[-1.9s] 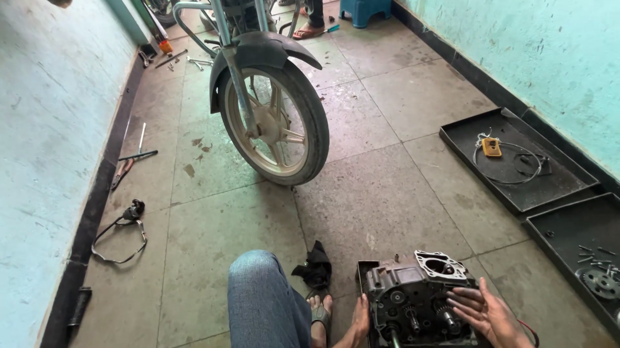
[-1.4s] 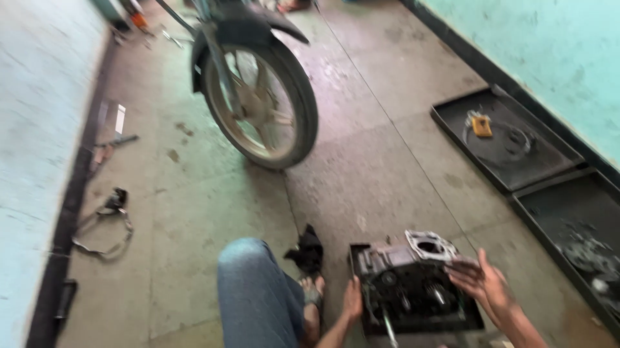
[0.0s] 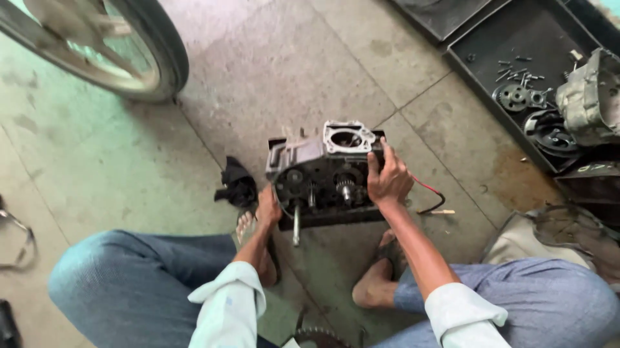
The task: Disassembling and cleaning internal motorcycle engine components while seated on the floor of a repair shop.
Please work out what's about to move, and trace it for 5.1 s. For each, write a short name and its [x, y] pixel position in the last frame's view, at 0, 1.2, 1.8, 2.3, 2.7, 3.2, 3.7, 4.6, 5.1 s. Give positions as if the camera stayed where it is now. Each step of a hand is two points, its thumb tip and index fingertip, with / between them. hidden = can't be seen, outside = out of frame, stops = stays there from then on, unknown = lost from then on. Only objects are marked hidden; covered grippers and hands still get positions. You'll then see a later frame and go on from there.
engine crankcase on metal stand: [325, 176] [311, 207] stops
black rag: [235, 185] [305, 219] [250, 245] [270, 266] [312, 256] [336, 285] [296, 229] hidden hidden
left hand: [277, 194]/[275, 184] [283, 229]/[255, 206] [233, 236]/[246, 212] [242, 273]/[260, 260] [308, 294]/[306, 278] [330, 311]/[327, 279] [270, 218]/[285, 203] [337, 296]/[338, 289] [304, 233]/[291, 233]
right hand: [367, 154]/[379, 139] [328, 201]/[264, 169] [349, 298]/[247, 243] [293, 289]/[280, 238] [296, 273]/[300, 274] [329, 259]/[286, 235] [371, 299]/[272, 273] unknown

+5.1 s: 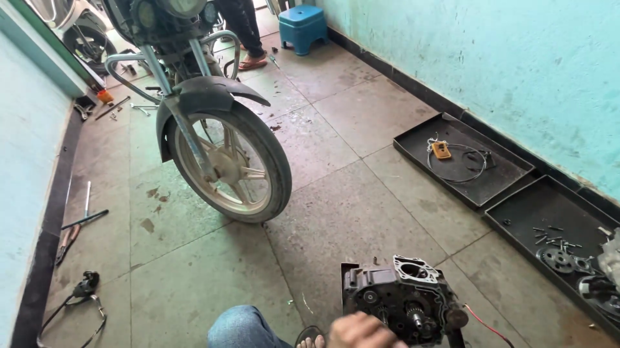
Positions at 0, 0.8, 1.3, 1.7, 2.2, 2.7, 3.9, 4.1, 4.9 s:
left hand: [393, 334]/[381, 332] outside outside outside/[403, 347] outside outside/[424, 344] outside/[414, 331] outside/[414, 332] outside/[423, 342]

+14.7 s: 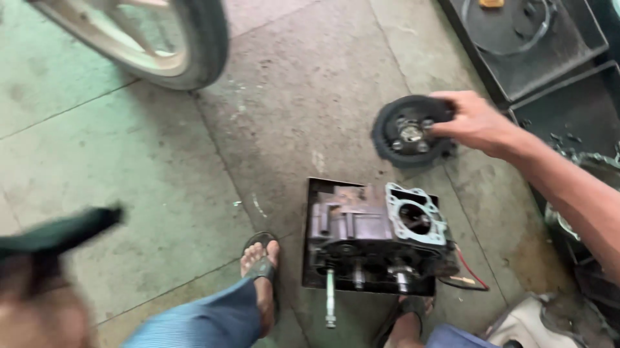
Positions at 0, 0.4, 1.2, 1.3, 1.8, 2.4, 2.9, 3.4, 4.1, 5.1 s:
black rag: [53, 246] [208, 290] [227, 290] [227, 289] [215, 290] [221, 282] stops
clutch pressure plate with posts: [413, 131] [325, 134] [314, 133] stops
geared clutch basket: hidden [424, 130] [446, 127] [433, 128] [361, 122] stops
splined clutch center hub: hidden hidden [475, 113] [463, 115] [401, 75] [345, 86] stops
smooth steel clutch ring: hidden hidden [355, 141] [355, 141] [355, 141] [339, 139] [328, 137] [258, 156] [236, 153] [236, 153]
tabbed clutch friction ring: hidden hidden [335, 136] [335, 136] [335, 136] [329, 137] [324, 136] [263, 154] [263, 141] [263, 141]
smooth steel clutch ring: hidden hidden hidden hidden hidden hidden hidden hidden [303, 134] [242, 171]
left hand: [62, 298]/[18, 276] [211, 292]/[186, 282] [235, 303]/[210, 283] [233, 301]/[211, 280] [212, 308]/[200, 284] [222, 297]/[217, 278] [223, 295]/[220, 280] [220, 298]/[217, 280] [217, 300]/[212, 283] [215, 297]/[212, 283]
right hand: [432, 132]/[418, 113] [339, 129]/[327, 114] [452, 132]/[474, 110] [444, 127]/[463, 112] [394, 102]/[404, 59] [331, 129]/[316, 115] [324, 126]/[320, 111] [267, 141]/[266, 135] [312, 119]/[305, 111] [255, 160]/[256, 160]

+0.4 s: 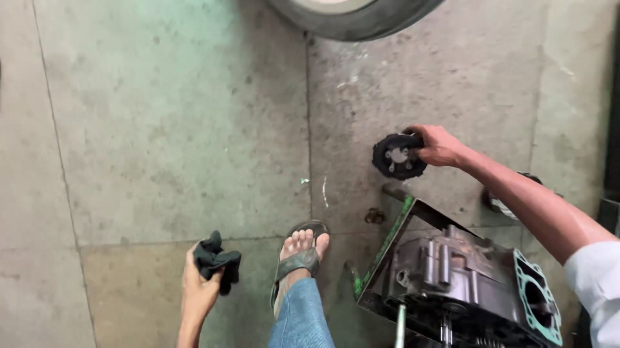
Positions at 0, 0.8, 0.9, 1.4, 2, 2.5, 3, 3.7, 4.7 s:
black rag: [217, 261] [231, 264] [232, 264] [225, 264] [235, 259] stops
clutch pressure plate with posts: [399, 156] [387, 150] stops
geared clutch basket: [506, 198] [521, 201] [510, 197] [444, 161] stops
splined clutch center hub: hidden [555, 200] [546, 198] [514, 135] [457, 125] stops
smooth steel clutch ring: hidden [412, 169] [412, 169] [412, 169] [401, 163] [396, 159] [323, 150] [305, 142] [305, 142]
tabbed clutch friction ring: hidden [403, 160] [403, 160] [403, 160] [396, 158] [395, 157] [329, 149] [335, 136] [335, 136]
smooth steel clutch ring: hidden hidden hidden hidden hidden hidden hidden [376, 148] [301, 160]
left hand: [220, 265]/[197, 243] [234, 280]/[218, 251] [234, 278]/[220, 250] [215, 281]/[212, 252] [230, 275]/[232, 254] [230, 271]/[233, 255] [227, 274]/[231, 255] [224, 275]/[226, 257] [222, 272]/[225, 256]
right hand: [413, 156]/[405, 135] [518, 206]/[548, 193] [515, 199]/[537, 191] [484, 156]/[520, 118] [409, 154]/[399, 133] [406, 149]/[408, 132] [346, 141]/[345, 134] [392, 136]/[389, 123] [322, 154]/[320, 153]

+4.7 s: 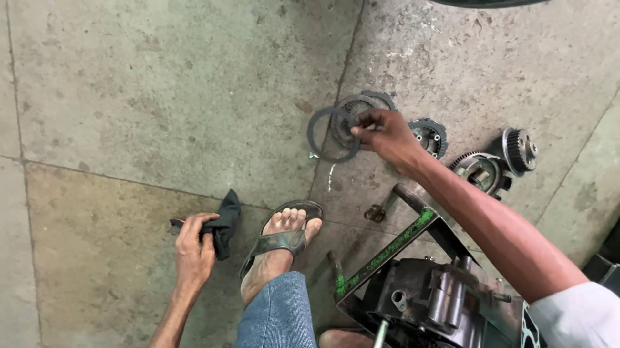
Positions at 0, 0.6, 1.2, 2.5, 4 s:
tabbed clutch friction ring: [371, 115] [371, 115] [389, 97] [450, 88] [450, 88]
smooth steel clutch ring: [333, 134] [315, 125] stops
tabbed clutch friction ring: [423, 141] [413, 143] [421, 137] [477, 87] [469, 83]
smooth steel clutch ring: hidden hidden hidden [422, 143] [349, 119]
left hand: [205, 231]/[212, 215] [213, 236]/[219, 225] stops
right hand: [352, 133]/[348, 130] [413, 137]/[416, 120] [412, 103]/[409, 86] [505, 93]/[507, 88] [384, 119]/[378, 115]

